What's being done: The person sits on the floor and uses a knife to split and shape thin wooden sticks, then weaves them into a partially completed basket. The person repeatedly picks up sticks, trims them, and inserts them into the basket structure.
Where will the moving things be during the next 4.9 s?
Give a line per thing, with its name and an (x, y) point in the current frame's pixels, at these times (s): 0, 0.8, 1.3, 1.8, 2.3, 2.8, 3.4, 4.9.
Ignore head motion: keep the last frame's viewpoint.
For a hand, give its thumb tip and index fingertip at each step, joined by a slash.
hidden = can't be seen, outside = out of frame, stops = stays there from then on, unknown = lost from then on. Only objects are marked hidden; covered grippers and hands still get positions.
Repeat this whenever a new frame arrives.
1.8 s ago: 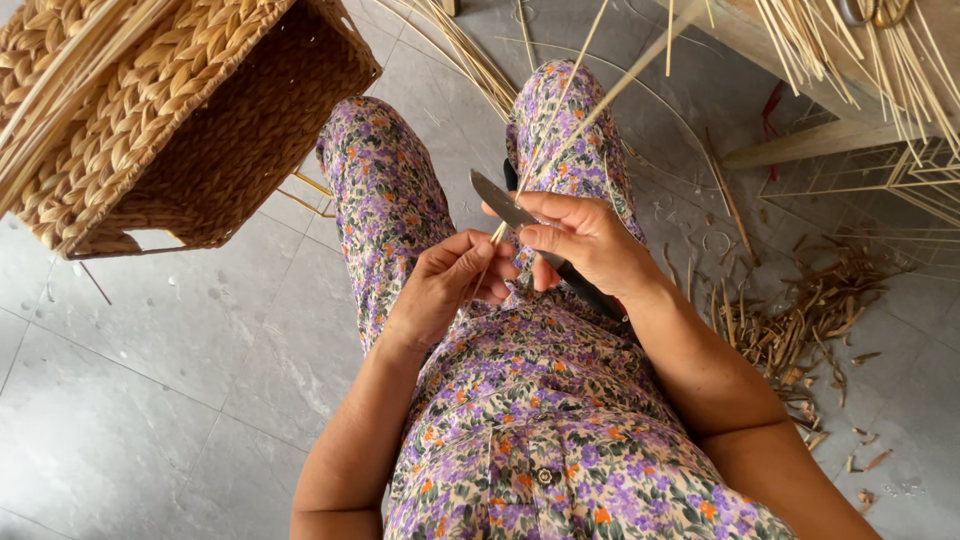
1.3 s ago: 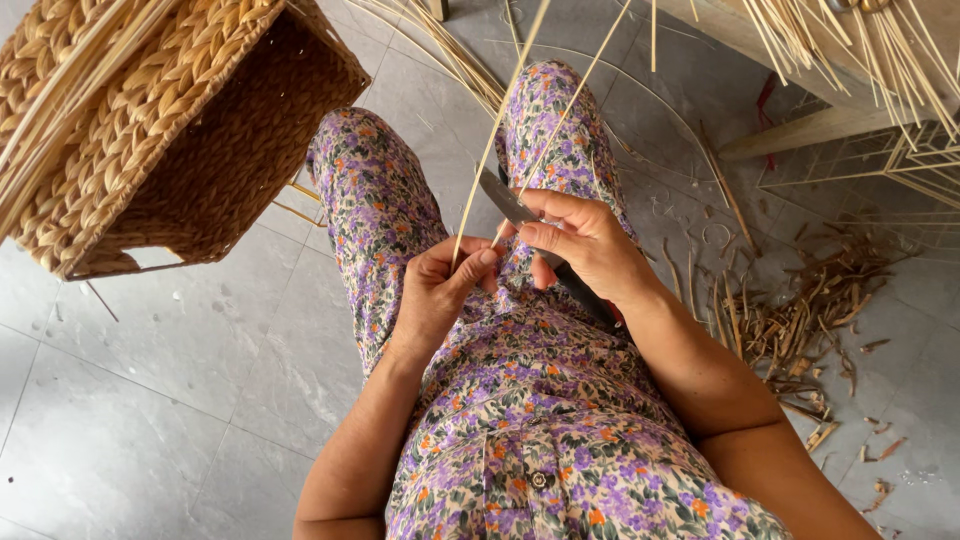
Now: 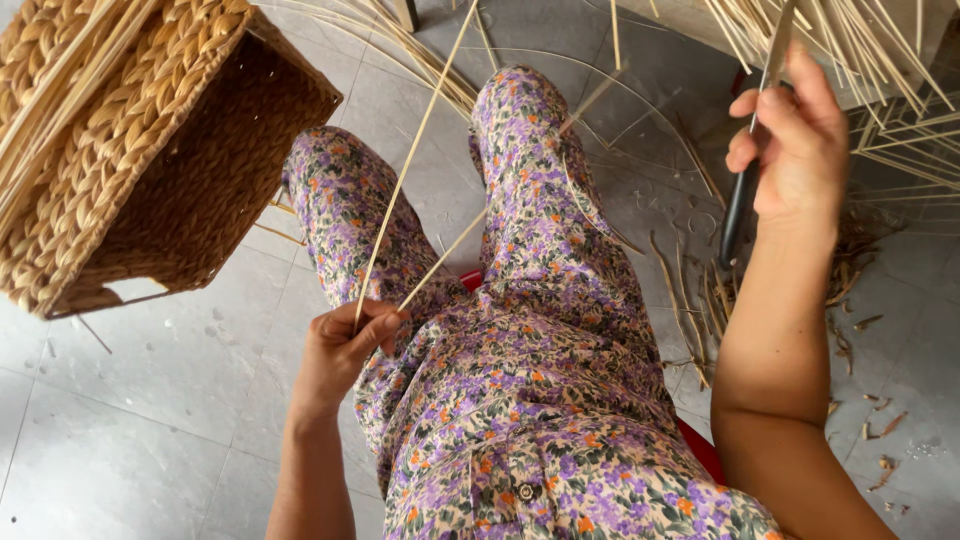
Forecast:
black-handled knife: (758, 132) (516, 269) (524, 261) (528, 259) (536, 240) (544, 208) (577, 104) outside
pair of thin split wooden strips: (413, 158) (525, 143) (526, 154) (517, 138) (511, 141) (491, 97) (305, 28) outside
long pale wooden stick: (615, 33) (615, 33) (615, 33) (615, 33) (615, 33) (615, 33) (615, 33) outside
left hand: (393, 318)/(401, 317) (458, 271)/(467, 271) (462, 274)/(471, 272) (464, 265)/(471, 266) (446, 285)/(455, 284) (426, 274)/(439, 257) (370, 195)/(398, 187) outside
right hand: (766, 91)/(786, 34) (498, 259)/(476, 232) (508, 252)/(483, 222) (508, 252)/(487, 224) (517, 228)/(495, 204) (526, 191)/(510, 172) (559, 74)/(553, 61) outside

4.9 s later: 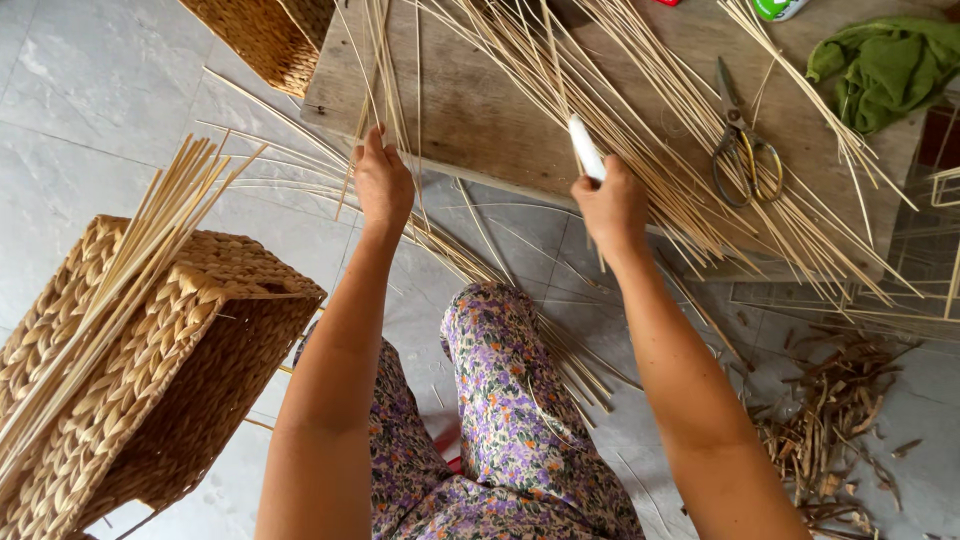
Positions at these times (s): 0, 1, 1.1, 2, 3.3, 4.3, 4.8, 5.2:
black-handled knife: (602, 183) (628, 225) (627, 226) (643, 232) (569, 482) (555, 498) (496, 481) (573, 485)
pair of thin split wooden strips: (375, 60) (414, 56) (385, 60) (408, 127) stops
long pale wooden stick: (567, 112) (588, 148) (585, 150) (599, 154) (464, 471) outside outside outside
left hand: (388, 140)/(380, 115) (421, 160)/(395, 111) (405, 153)/(378, 103) (416, 213)/(396, 180) (455, 382)/(457, 349) outside/(464, 501) outside outside
right hand: (583, 173)/(598, 174) (605, 212)/(606, 205) (602, 211)/(604, 203) (617, 203)/(615, 201) (533, 483)/(527, 473) (523, 490)/(516, 483) (470, 478)/(464, 477) (538, 494)/(528, 446)

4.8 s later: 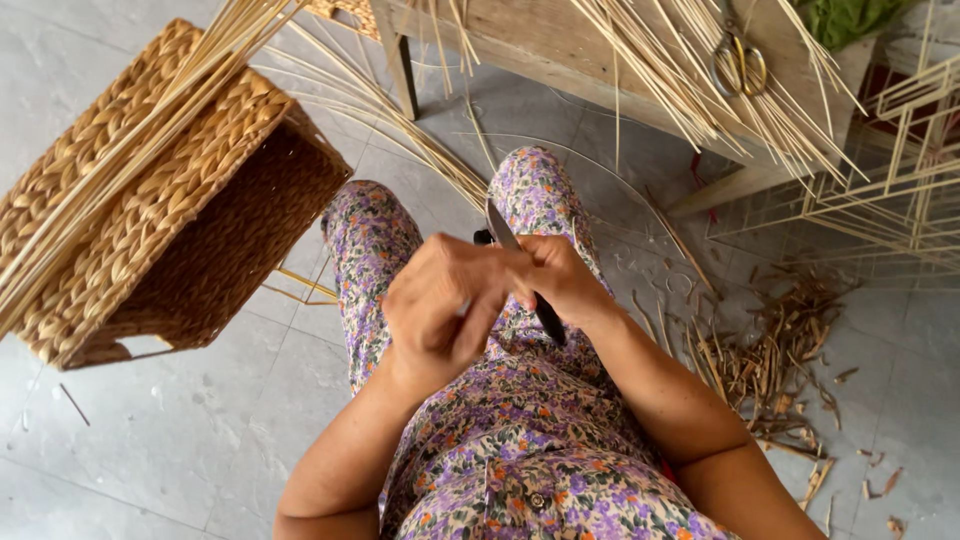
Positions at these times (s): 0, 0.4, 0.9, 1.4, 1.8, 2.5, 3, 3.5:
black-handled knife: (523, 270) (597, 243) (687, 197) (745, 71) (759, 62) (826, 57) (642, 148) (676, 154)
long pale wooden stick: (507, 273) (571, 260) (624, 139) hidden hidden (738, 67) stops
very thin wooden strip: (617, 90) (617, 90) (617, 90) (617, 90) (617, 90) (617, 90) (612, 89) (643, 85)
metal scissors: (737, 51) (737, 51) (737, 51) (737, 51) (731, 46) (800, 41) (789, 45) (789, 45)
left hand: (514, 278)/(514, 274) (613, 406)/(630, 394) (535, 266)/(544, 258) (546, 249)/(554, 250) (536, 247)/(544, 248) stops
right hand: (501, 266)/(495, 268) (568, 250)/(561, 214) (661, 195)/(656, 190) (723, 61)/(736, 60) (726, 64)/(751, 64) (789, 58)/(822, 48) (611, 144)/(635, 166) (647, 129)/(640, 135)

